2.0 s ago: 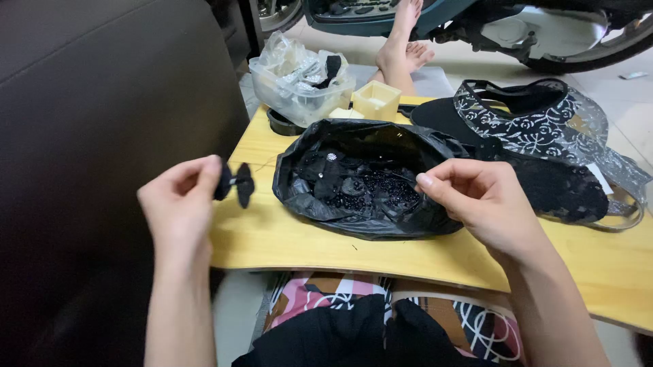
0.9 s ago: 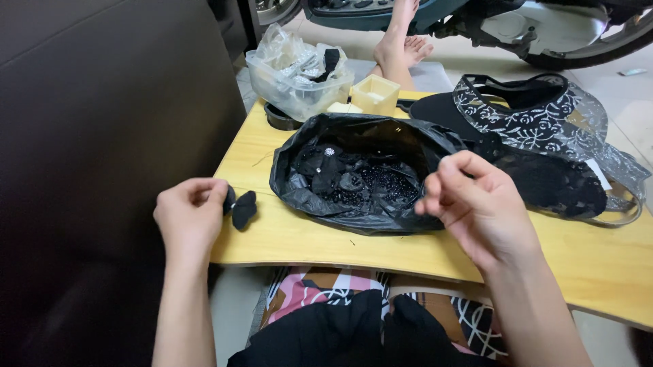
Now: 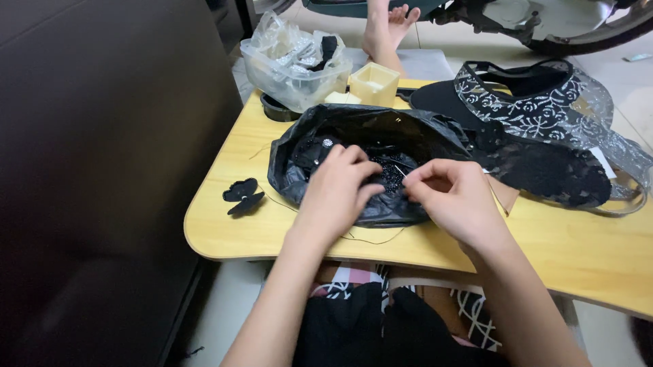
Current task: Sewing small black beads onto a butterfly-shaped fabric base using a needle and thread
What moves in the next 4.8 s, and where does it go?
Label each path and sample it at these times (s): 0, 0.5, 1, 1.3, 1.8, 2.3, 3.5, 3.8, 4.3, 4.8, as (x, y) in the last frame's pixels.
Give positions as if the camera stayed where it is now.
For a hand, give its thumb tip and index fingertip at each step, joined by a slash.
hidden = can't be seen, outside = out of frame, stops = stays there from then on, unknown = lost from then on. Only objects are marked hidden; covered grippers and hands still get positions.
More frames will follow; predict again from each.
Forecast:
sewing needle with black thread: (401, 172) (414, 203) (399, 160) (390, 149) (419, 159) (418, 157) (366, 174) (398, 161) (416, 147) (406, 147)
left hand: (380, 189)/(379, 175) (404, 179)/(399, 169) (373, 161)/(371, 166) (348, 168)/(355, 164) (406, 192)/(403, 169) (370, 182)/(370, 173) (341, 171)/(349, 165) (379, 185)/(375, 170) (355, 174)/(360, 166) (379, 189)/(378, 177)
right hand: (405, 185)/(400, 182) (422, 205)/(414, 201) (399, 167)/(397, 165) (391, 160)/(389, 157) (413, 170)/(414, 162) (413, 169)/(411, 163) (374, 178)/(368, 180) (409, 160)/(401, 162) (421, 154)/(412, 152) (415, 158)/(407, 156)

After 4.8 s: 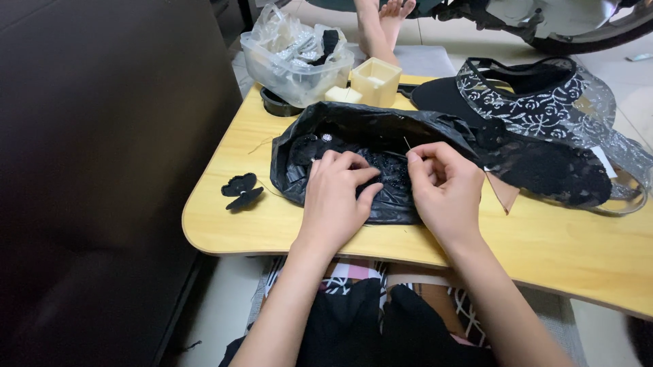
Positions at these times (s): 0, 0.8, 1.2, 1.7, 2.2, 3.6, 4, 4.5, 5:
sewing needle with black thread: (408, 145) (403, 149) (400, 151) (398, 151) (399, 152) (377, 169) stops
left hand: (380, 187)/(380, 175) (376, 177)/(366, 181) (375, 171)/(366, 177) (372, 170)/(366, 178) (377, 174)/(365, 180) (368, 168)/(371, 166) (368, 169)/(371, 168) (375, 176)/(376, 163) (376, 169)/(377, 162)
right hand: (416, 157)/(409, 155) (412, 160)/(405, 159) (410, 162)/(403, 161) (409, 161)/(401, 162) (409, 162)/(401, 162) (389, 178)/(380, 177) stops

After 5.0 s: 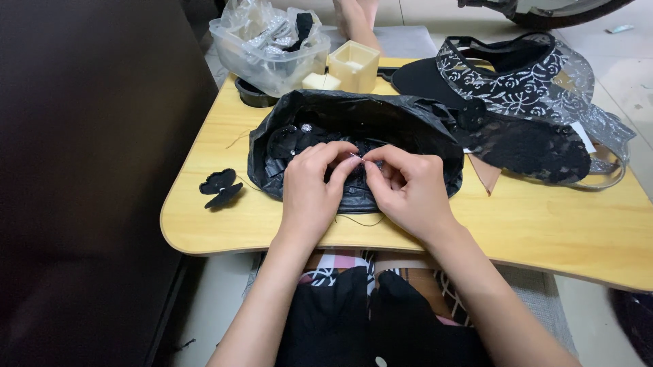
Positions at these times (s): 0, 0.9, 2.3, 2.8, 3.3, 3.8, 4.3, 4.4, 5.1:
sewing needle with black thread: (358, 157) (357, 157) (385, 133) (384, 133) (384, 134) (386, 131) (384, 133) (385, 132) (393, 132)
left hand: (357, 158)/(359, 151) (351, 152)/(357, 155) (367, 154)/(362, 158) (368, 155)/(359, 157) (369, 156)/(359, 151) (366, 153)/(358, 145) (365, 144)/(359, 135) (365, 143)/(358, 133) (365, 136)/(361, 131)
right hand: (372, 164)/(363, 164) (366, 161)/(359, 167) (393, 139)/(384, 148) (390, 139)/(383, 149) (390, 140)/(383, 149) (392, 139)/(385, 148) (392, 140)/(385, 150) (392, 139)/(385, 149) (399, 135)/(388, 129)

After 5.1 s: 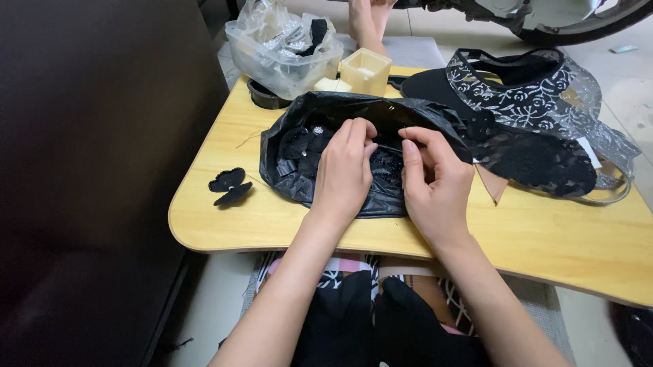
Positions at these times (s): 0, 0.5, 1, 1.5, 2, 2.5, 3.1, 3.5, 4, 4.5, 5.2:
left hand: (376, 141)/(372, 136) (378, 143)/(373, 142) (379, 145)/(375, 146) (370, 156)/(372, 148) (388, 171)/(383, 165) (387, 173)/(385, 172) (387, 172)/(381, 173) (375, 177)/(379, 176) (386, 177)/(383, 174) (386, 168)/(394, 165) (357, 173)/(382, 135)
right hand: (411, 141)/(400, 135) (411, 142)/(401, 128) (411, 145)/(399, 134) (406, 146)/(398, 147) (418, 143)/(410, 146) (417, 144)/(411, 147) (416, 145)/(409, 145) (415, 144)/(408, 146) (413, 145)/(407, 146) (419, 145)/(412, 145) (402, 146)/(398, 151)

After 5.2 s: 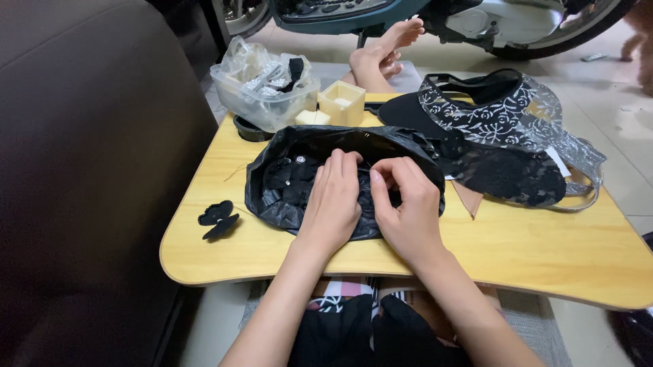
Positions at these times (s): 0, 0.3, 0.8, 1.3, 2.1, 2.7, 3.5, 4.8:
left hand: (340, 196)/(360, 159) (339, 197)/(358, 160) (339, 192)/(354, 161) (344, 177)/(353, 167) (364, 174)/(355, 165) (364, 179)/(357, 175) (362, 197)/(375, 203) (367, 181)/(364, 181)

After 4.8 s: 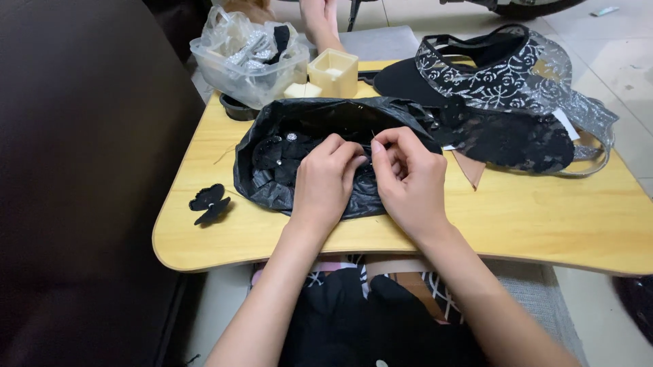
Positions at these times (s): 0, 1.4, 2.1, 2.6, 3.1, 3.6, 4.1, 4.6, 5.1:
left hand: (363, 157)/(360, 157) (354, 157)/(357, 154) (366, 158)/(361, 161) (365, 175)/(372, 180) (366, 166)/(370, 162) (352, 157)/(356, 152) (335, 152)/(355, 146) (348, 162)/(351, 151) (336, 155)/(351, 150)

